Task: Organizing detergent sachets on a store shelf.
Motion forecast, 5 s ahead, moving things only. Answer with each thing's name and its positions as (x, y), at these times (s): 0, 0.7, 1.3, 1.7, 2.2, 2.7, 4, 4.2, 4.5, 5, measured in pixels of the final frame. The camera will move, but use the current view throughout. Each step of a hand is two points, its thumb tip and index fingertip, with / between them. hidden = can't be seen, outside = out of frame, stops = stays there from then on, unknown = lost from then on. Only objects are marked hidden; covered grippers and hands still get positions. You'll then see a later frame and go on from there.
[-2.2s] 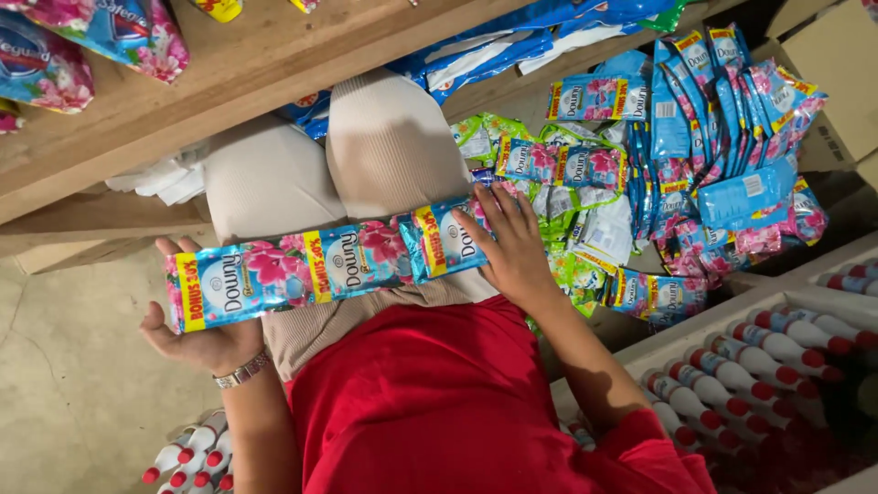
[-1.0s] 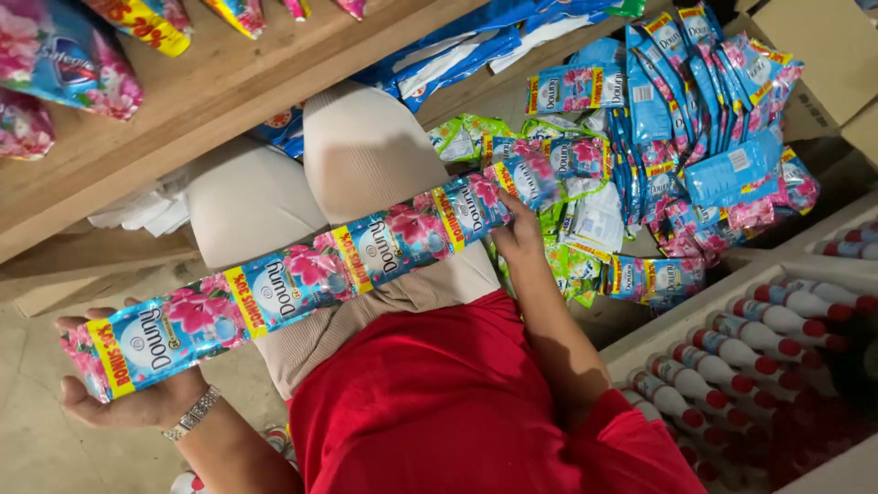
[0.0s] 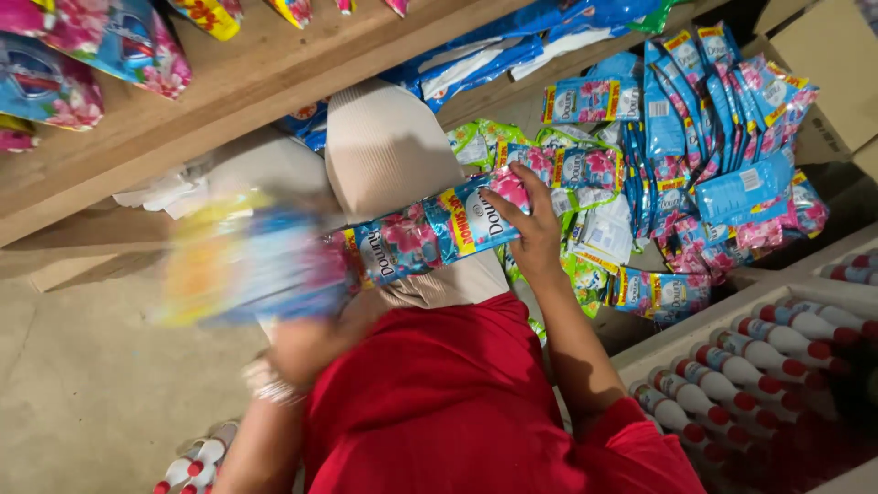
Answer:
long blue and pink Downy sachet strip bundle: (343, 258) (351, 253) (380, 246) (340, 261) (298, 301) (253, 324) (253, 291) (240, 324) (241, 334) (257, 312)
left hand: (340, 300)/(322, 252) (237, 310)/(236, 232) (167, 312)/(177, 282) (137, 339)/(135, 308) (127, 375)/(121, 333) (116, 393)/(102, 350) (145, 372)/(135, 337) (110, 401)/(102, 364) (114, 393)/(94, 369) (154, 369)/(107, 354)
right hand: (507, 218)/(486, 194) (502, 197)/(501, 167) (545, 176)/(524, 164) (532, 173)/(519, 163) (335, 276)/(304, 237) (273, 341)/(215, 307) (369, 258)/(286, 214) (373, 298)/(296, 245) (368, 305)/(297, 264) (265, 349)/(234, 331)

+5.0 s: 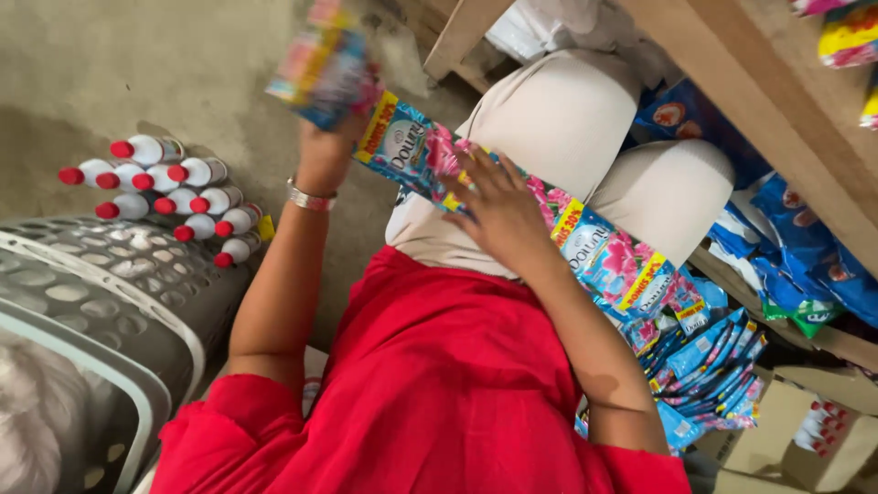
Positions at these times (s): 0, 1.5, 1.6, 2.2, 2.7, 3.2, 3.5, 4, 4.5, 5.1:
long blue and pink Downy sachet strip bundle: (480, 189) (496, 212) (512, 217) (473, 203) (528, 230) (551, 233) (526, 215) (511, 206) (503, 209) (510, 216)
left hand: (363, 119)/(351, 62) (377, 166)/(413, 145) (429, 170)/(430, 149) (376, 141)/(389, 119) (376, 130)/(381, 108) (404, 138)/(410, 109) (409, 134)/(411, 112) (410, 134)/(414, 119) stops
right hand: (447, 215)/(446, 176) (460, 179)/(460, 146) (471, 193)/(476, 153) (614, 315)/(592, 299) (695, 364)/(684, 308) (664, 319)/(688, 313) (660, 323)/(691, 294) (626, 340)/(669, 306) (633, 319)/(671, 313) (641, 329)/(655, 322)

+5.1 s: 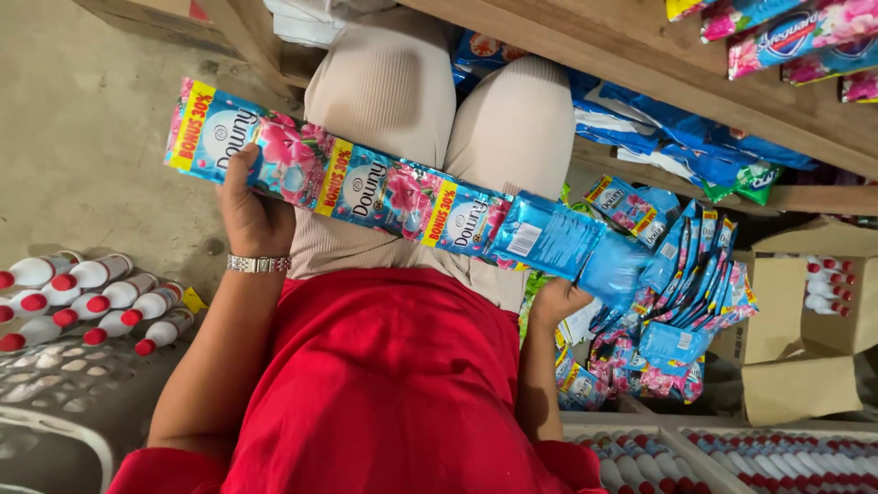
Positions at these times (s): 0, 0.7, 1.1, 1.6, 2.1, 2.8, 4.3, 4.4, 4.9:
long blue and pink Downy sachet strip bundle: (391, 195) (381, 194) (289, 150) (293, 164) (301, 173) (422, 184) (766, 346) (863, 330) outside
left hand: (248, 149)/(246, 138) (240, 143)/(230, 127) (265, 158)/(240, 140) (263, 174)/(238, 134) (239, 151)/(268, 125) (438, 233)/(341, 61) (604, 483)/(719, 439) (663, 487)/(800, 425) outside
right hand: (569, 258)/(579, 248) (580, 262)/(576, 244) (321, 174)/(311, 159) (253, 180)/(195, 62) (272, 162)/(254, 66) (450, 208)/(443, 166) (731, 358)/(726, 351) (848, 345)/(850, 328) outside

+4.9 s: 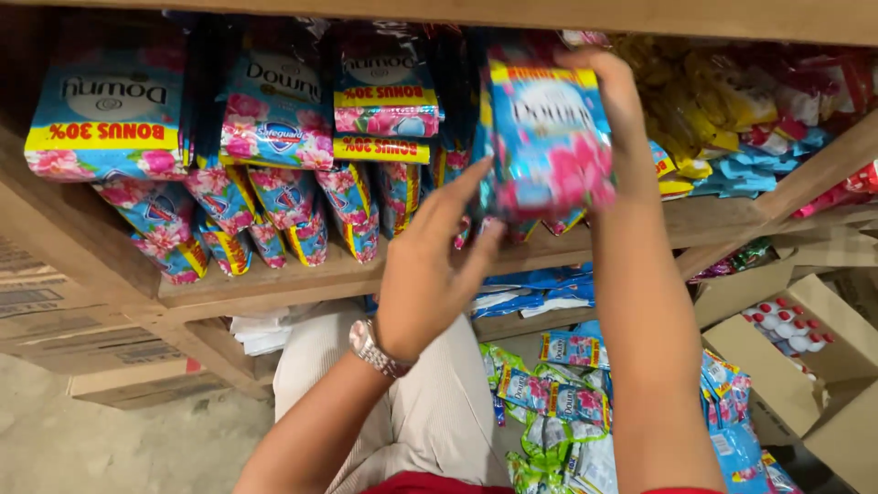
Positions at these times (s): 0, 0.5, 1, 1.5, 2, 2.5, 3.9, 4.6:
long blue and pink Downy sachet strip bundle: (546, 134) (491, 86) (488, 87) (472, 94) (483, 77) (502, 73) hidden hidden
left hand: (509, 239)/(492, 167) (474, 199)/(463, 141) (481, 207)/(463, 142) (482, 220)/(445, 137) (474, 138)/(488, 86) (490, 120)/(518, 87) (526, 403)/(535, 392) (525, 402)/(535, 391)
right hand: (580, 57)/(569, 63) (518, 8)/(513, 10) (514, 3)/outside (513, 67)/(501, 45) (525, 117)/(531, 85) (521, 129)/(547, 93) (586, 441)/(604, 446) (578, 410)/(590, 412)

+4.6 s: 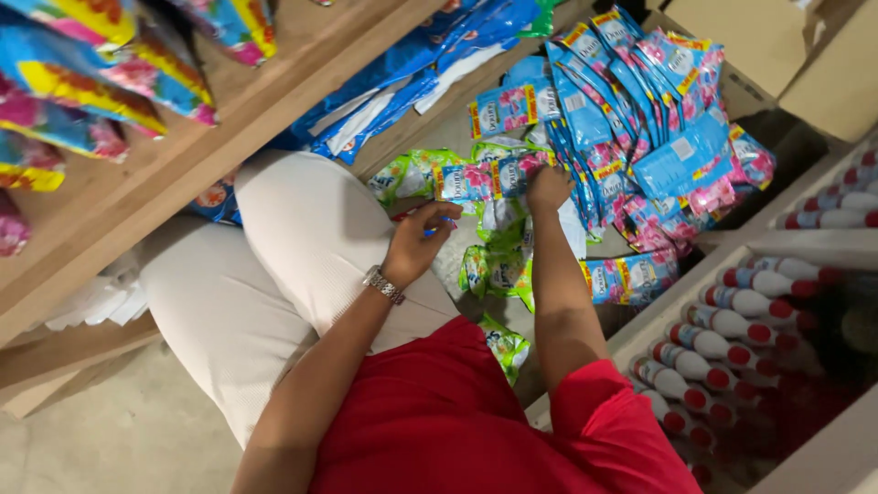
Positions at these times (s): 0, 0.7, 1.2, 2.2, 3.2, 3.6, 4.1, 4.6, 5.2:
blue and pink Downy sachet strip: (494, 178) (498, 183) (521, 239) (553, 219) (426, 277) (417, 264) (398, 261) (337, 274) (253, 327)
left hand: (449, 229)/(456, 210) (445, 226)/(454, 210) (477, 269)/(474, 223) (462, 242)/(461, 205) (400, 256)/(398, 246) (367, 244)/(378, 234) (355, 240)/(354, 237) (291, 297)/(278, 290) (56, 477)/(51, 490)
right hand: (532, 176)/(545, 170) (533, 190)/(545, 183) (511, 230)/(516, 227) (589, 241)/(593, 206) (429, 286)/(449, 273) (420, 267)/(430, 261) (408, 280)/(415, 266) (348, 325)/(342, 297) (411, 212)/(412, 189)

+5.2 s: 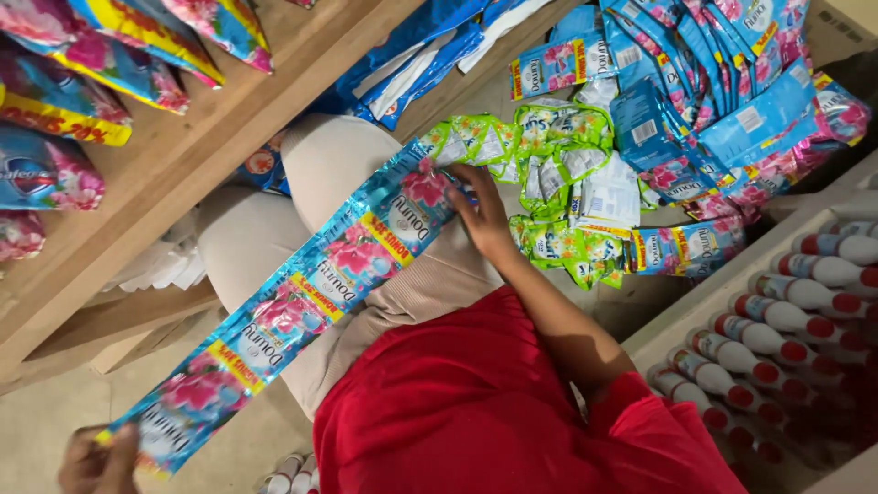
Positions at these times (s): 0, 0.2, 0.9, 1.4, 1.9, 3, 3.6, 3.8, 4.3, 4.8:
blue and pink Downy sachet strip: (295, 305) (295, 302) (333, 272) (318, 282) (316, 272) (305, 262) (347, 245) (345, 268) (347, 250) (362, 249)
left hand: (126, 436)/(123, 447) (146, 422)/(141, 428) (230, 375)/(236, 356) (202, 388)/(194, 385) (206, 375)/(198, 357) (201, 361)/(189, 332) (260, 328)/(238, 318) (276, 323)/(256, 310) (266, 331)/(239, 325) (268, 329)/(241, 322)
right hand: (450, 193)/(451, 169) (434, 189)/(444, 173) (432, 156)/(425, 152) (434, 159)/(428, 154) (438, 155)/(426, 154) (444, 142)/(439, 135) (498, 113)/(486, 101) (474, 165)/(449, 164) (448, 155)/(443, 127) (465, 173)/(471, 146)

